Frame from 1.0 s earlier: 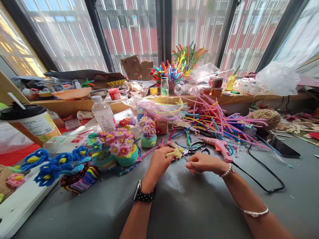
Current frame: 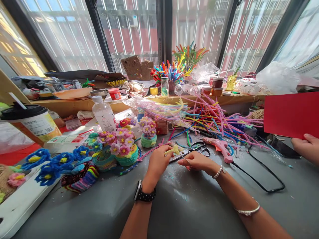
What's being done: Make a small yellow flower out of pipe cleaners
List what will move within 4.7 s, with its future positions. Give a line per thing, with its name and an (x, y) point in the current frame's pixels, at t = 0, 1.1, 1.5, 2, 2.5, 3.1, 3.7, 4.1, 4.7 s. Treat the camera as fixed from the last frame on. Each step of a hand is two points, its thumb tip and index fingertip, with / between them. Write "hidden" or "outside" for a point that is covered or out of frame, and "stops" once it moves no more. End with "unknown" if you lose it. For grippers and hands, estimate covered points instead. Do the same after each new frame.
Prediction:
small yellow pipe cleaner flower: (176, 149) (174, 148) (174, 147) (173, 143) (174, 142) (175, 142) (174, 140) (171, 141) (166, 140)
left hand: (172, 152)/(175, 155) (173, 152)/(176, 158) (173, 149)/(175, 155) (175, 147)/(176, 154) (175, 147)/(176, 149) (174, 146)/(175, 146) (174, 146)/(174, 149) (171, 145)/(171, 149) (171, 149)/(169, 155)
right hand: (178, 162)/(190, 170) (184, 163)/(186, 171) (179, 163)/(188, 172) (177, 165)/(190, 167) (180, 165)/(185, 168) (175, 164)/(187, 168) (178, 156)/(188, 169) (178, 158)/(189, 170) (177, 163)/(187, 173)

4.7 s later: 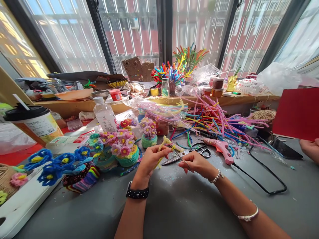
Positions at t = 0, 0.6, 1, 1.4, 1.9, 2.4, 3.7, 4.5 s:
small yellow pipe cleaner flower: (166, 141) (157, 135) (158, 142) (154, 144) (149, 146) (150, 150) (186, 166) (181, 161)
thin dark stick tool: (178, 155) (181, 146) (192, 141) (190, 139) (168, 129) hidden hidden hidden
short pink pipe cleaner piece: hidden hidden hidden hidden hidden (166, 146) (176, 145) (178, 147)
left hand: (172, 149)/(169, 156) (160, 141)/(159, 142) (152, 141)/(147, 131) unknown
right hand: (177, 164)/(187, 174) (183, 150)/(190, 162) (193, 149)/(194, 153) (195, 145)/(193, 143) (166, 138)/(167, 138) (171, 142)/(170, 144) (181, 148)/(176, 146) (182, 150)/(176, 146)

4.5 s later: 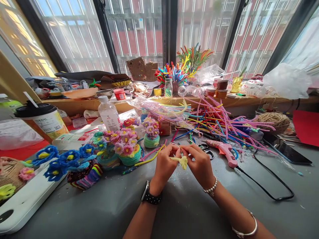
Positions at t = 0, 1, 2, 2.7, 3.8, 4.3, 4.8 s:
small yellow pipe cleaner flower: (183, 162) (166, 147) (170, 153) (170, 151) (185, 148) (184, 145) (185, 147)
short pink pipe cleaner piece: (180, 147) (177, 146) (178, 148) (178, 148) (185, 143) (190, 140) (189, 142)
left hand: (180, 151)/(182, 152) (178, 147)/(178, 153) (177, 146)/(180, 157) (180, 146)/(178, 157) (182, 148)/(181, 155) (182, 149)/(185, 154) (184, 151)/(189, 155)
right hand: (184, 150)/(178, 147) (183, 152)/(179, 147) (183, 152)/(179, 152) (183, 151)/(178, 150) (188, 144)/(187, 148) (191, 142)/(189, 145) (190, 145)/(187, 146)

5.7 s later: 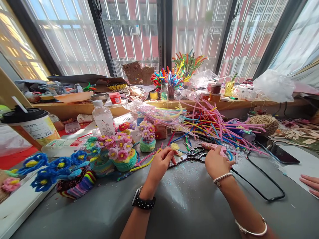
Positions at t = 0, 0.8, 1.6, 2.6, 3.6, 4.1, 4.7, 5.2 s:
small yellow pipe cleaner flower: (175, 147) (175, 147) (177, 148) (177, 149) (174, 147) (170, 146) (165, 144) (164, 144)
pink hot glue gun: (221, 150) (221, 150) (221, 150) (221, 150) (219, 150) (218, 149) (200, 149) (197, 151)
right hand: (214, 156)/(212, 153) (217, 159)/(217, 154) (216, 159)/(212, 157) (207, 142)/(205, 145) unknown

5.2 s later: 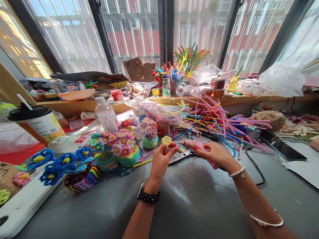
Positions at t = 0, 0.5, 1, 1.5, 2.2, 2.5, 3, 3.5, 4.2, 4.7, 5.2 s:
pink hot glue gun: (200, 147) (200, 148) (199, 149) (199, 149) (200, 148) (200, 147) (200, 147) (200, 147) (227, 141) (226, 148) (226, 148)
left hand: (178, 147)/(177, 146) (176, 146)/(176, 147) (175, 144)/(176, 152) (174, 144)/(173, 153) (175, 145)/(176, 154) (175, 146)/(176, 151) (174, 146)/(174, 154) (175, 145)/(175, 159) (170, 143)/(172, 149) (172, 143)/(174, 148) (176, 146)/(176, 160)
right hand: (196, 150)/(204, 155) (194, 151)/(205, 156) (195, 152)/(203, 156) (194, 153)/(203, 156) (196, 152)/(204, 155) (197, 151)/(205, 154) (196, 151)/(203, 153) (196, 152)/(204, 154) (220, 142)/(229, 146) (198, 143)/(201, 143) (179, 153)/(174, 150)

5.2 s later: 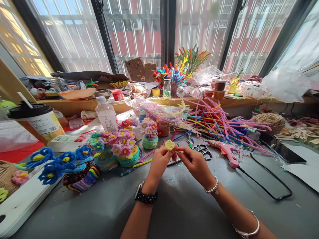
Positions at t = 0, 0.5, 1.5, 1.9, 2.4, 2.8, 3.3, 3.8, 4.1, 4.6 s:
small yellow pipe cleaner flower: (170, 145) (170, 145) (174, 145) (174, 145) (173, 144) (169, 141) (168, 142) (169, 144) (162, 142) (163, 146)
left hand: (176, 147)/(176, 160) (177, 147)/(174, 158) (178, 149)/(179, 155) (179, 149)/(179, 153) (180, 149)/(177, 156) (176, 145)/(177, 153) (174, 142)/(174, 153) (177, 147)/(176, 156) (171, 147)/(172, 151) (162, 150)/(163, 154)
right hand: (179, 154)/(174, 151) (180, 155)/(175, 154) (179, 151)/(178, 157) (179, 150)/(180, 159) (180, 149)/(182, 159) (181, 149)/(181, 156) (178, 151)/(178, 154) (178, 154)/(176, 152) (179, 153)/(178, 152) (178, 154)/(177, 154)

